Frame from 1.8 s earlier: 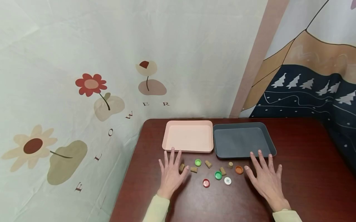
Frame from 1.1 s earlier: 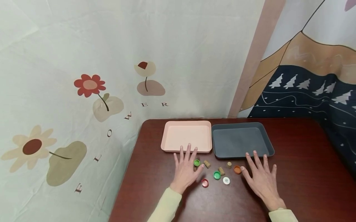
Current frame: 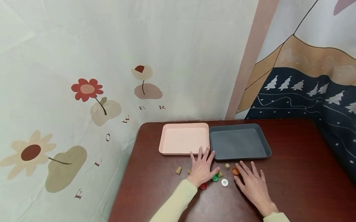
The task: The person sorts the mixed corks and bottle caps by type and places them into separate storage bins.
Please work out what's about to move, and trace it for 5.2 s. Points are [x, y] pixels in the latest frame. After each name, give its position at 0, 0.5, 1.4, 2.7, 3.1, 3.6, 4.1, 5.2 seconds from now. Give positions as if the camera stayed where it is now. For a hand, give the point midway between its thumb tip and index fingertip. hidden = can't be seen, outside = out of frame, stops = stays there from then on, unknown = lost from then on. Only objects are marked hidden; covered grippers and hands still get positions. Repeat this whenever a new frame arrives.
orange bottle cap: [235, 171] [235, 172] [239, 163] [238, 144] stops
right hand: [231, 172] [229, 173] [236, 165] [233, 144] [232, 144] [231, 144] [240, 149] [259, 152]

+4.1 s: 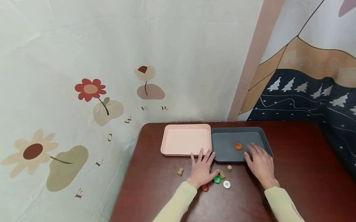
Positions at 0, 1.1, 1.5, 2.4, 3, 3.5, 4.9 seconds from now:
dark green bottle cap: [217, 179] [217, 179] [217, 179] [218, 179] [216, 178] [218, 168] [231, 149]
left hand: [212, 162] [209, 168] [214, 178] [214, 181] [212, 179] [215, 169] [226, 149]
right hand: [243, 151] [261, 154] [261, 155] [262, 154] [259, 150] stops

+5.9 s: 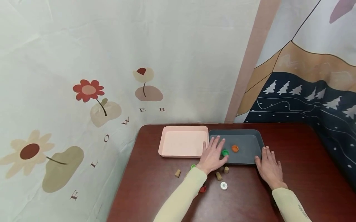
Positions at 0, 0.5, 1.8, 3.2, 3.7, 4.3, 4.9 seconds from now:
light green bottle cap: [194, 167] [194, 167] [194, 167] [197, 170] [199, 168] [205, 163] [217, 156]
left hand: [221, 147] [204, 146] [189, 166] [192, 171] [194, 169] [202, 164] [213, 157]

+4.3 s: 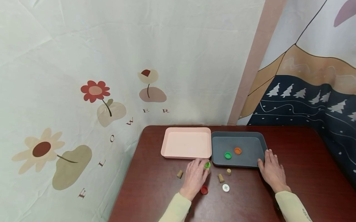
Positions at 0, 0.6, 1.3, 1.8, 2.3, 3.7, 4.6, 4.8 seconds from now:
light green bottle cap: [207, 165] [219, 158] [224, 150] hidden hidden [221, 152] stops
left hand: [204, 165] [216, 158] [219, 150] [219, 151] [217, 150] [198, 154] [193, 163] [194, 166]

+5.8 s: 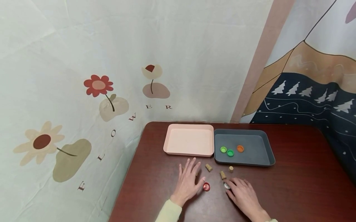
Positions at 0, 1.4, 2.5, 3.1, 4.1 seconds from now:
white bottle cap: [227, 185] [236, 178] [255, 151] [251, 149] [250, 151]
left hand: [197, 171] [217, 168] stops
right hand: [221, 188] [232, 180] [252, 152] [247, 152] [253, 150]

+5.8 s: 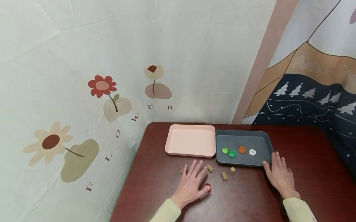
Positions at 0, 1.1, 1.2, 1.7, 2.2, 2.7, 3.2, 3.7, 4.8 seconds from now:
red bottle cap: [207, 187] [209, 187] [208, 187] [209, 185] [211, 181] [215, 172] [223, 161] [227, 155] hidden
left hand: [204, 179] [205, 188] [205, 187] [206, 185] [208, 181] [212, 172] [220, 161] [224, 156] [224, 156]

